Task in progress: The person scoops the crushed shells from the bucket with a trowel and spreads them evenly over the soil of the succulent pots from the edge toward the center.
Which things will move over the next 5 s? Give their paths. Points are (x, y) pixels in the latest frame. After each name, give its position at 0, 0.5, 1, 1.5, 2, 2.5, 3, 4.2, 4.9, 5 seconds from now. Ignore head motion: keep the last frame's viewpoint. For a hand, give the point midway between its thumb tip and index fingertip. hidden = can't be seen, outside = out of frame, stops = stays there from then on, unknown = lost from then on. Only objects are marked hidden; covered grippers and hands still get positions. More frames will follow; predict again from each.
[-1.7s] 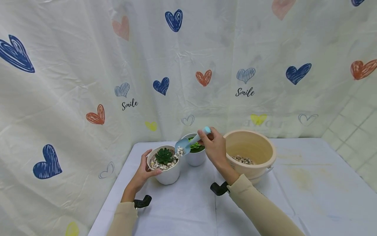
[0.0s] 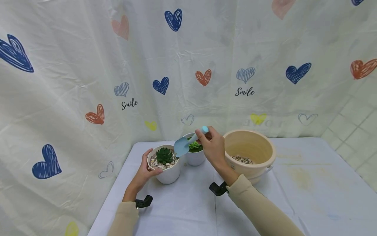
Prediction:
light blue trowel: (189, 142) (191, 141) (195, 140) (217, 136) (252, 133) (258, 140) (256, 144) (243, 151) stops
left hand: (161, 159) (160, 160) (158, 159) (155, 158) (154, 151) (191, 149) (228, 149) stops
right hand: (202, 132) (204, 131) (210, 130) (238, 127) (277, 125) (274, 132) (265, 136) (252, 142) (256, 137) (257, 136)

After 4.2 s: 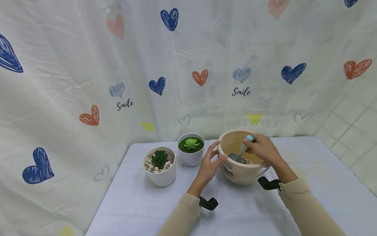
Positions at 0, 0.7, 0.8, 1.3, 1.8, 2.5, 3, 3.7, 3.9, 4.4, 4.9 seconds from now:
light blue trowel: (241, 151) (242, 150) (242, 150) (244, 147) (246, 145) (253, 143) (252, 144) (253, 141) (253, 141) (252, 138) (232, 134)
left hand: (228, 148) (228, 148) (228, 148) (228, 148) (228, 148) (228, 148) (228, 148) (228, 148) (228, 148) (218, 154) (174, 147)
right hand: (249, 142) (253, 137) (254, 136) (259, 132) (264, 131) (274, 130) (276, 131) (279, 131) (279, 130) (277, 128) (257, 121)

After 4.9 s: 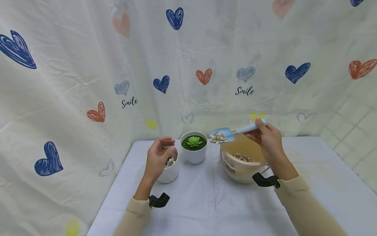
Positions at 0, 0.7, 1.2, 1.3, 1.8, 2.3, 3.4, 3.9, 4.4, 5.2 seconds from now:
light blue trowel: (235, 132) (205, 138) (196, 141) (195, 141) (194, 142) (192, 143) stops
left hand: (178, 144) (159, 153) (162, 159) (163, 159) (163, 159) (163, 158) stops
right hand: (260, 120) (227, 125) (215, 128) (213, 128) (210, 128) (207, 128) (203, 131) stops

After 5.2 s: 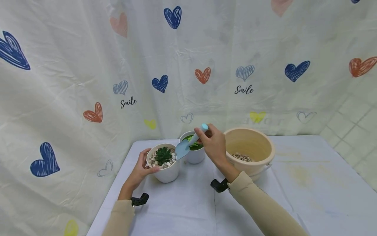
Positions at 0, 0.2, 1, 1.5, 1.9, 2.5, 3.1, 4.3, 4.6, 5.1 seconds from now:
light blue trowel: (190, 143) (189, 144) (200, 139) (227, 133) (252, 133) (248, 141) (243, 144) (241, 149) stops
left hand: (159, 158) (159, 158) (156, 157) (154, 156) (155, 148) (207, 154) (227, 145) (230, 146) stops
right hand: (202, 131) (202, 131) (217, 126) (250, 122) (277, 123) (261, 130) (250, 135) (251, 138) (251, 138) (253, 135)

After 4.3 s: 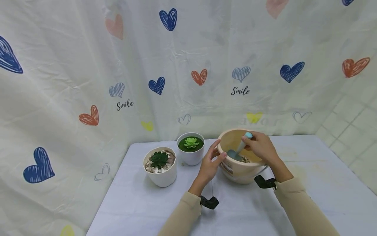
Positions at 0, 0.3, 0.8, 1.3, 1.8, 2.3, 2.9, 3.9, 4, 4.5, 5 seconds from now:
light blue trowel: (239, 149) (238, 150) (239, 150) (242, 148) (243, 146) (245, 145) (250, 143) (251, 142) (251, 142) (251, 142) (250, 138)
left hand: (228, 146) (228, 147) (228, 146) (228, 147) (228, 146) (227, 146) (227, 146) (227, 146) (228, 146) (227, 146) (219, 154)
right hand: (248, 139) (248, 139) (250, 135) (257, 131) (262, 129) (264, 128) (273, 129) (276, 129) stops

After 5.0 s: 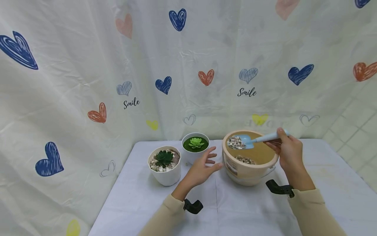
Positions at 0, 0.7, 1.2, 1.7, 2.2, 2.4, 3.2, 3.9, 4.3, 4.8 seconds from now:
light blue trowel: (256, 140) (230, 136) (210, 139) (200, 144) (197, 145) stops
left hand: (225, 155) (172, 147) (163, 157) (164, 160) stops
right hand: (283, 130) (254, 124) (233, 126) (220, 130) (215, 131) stops

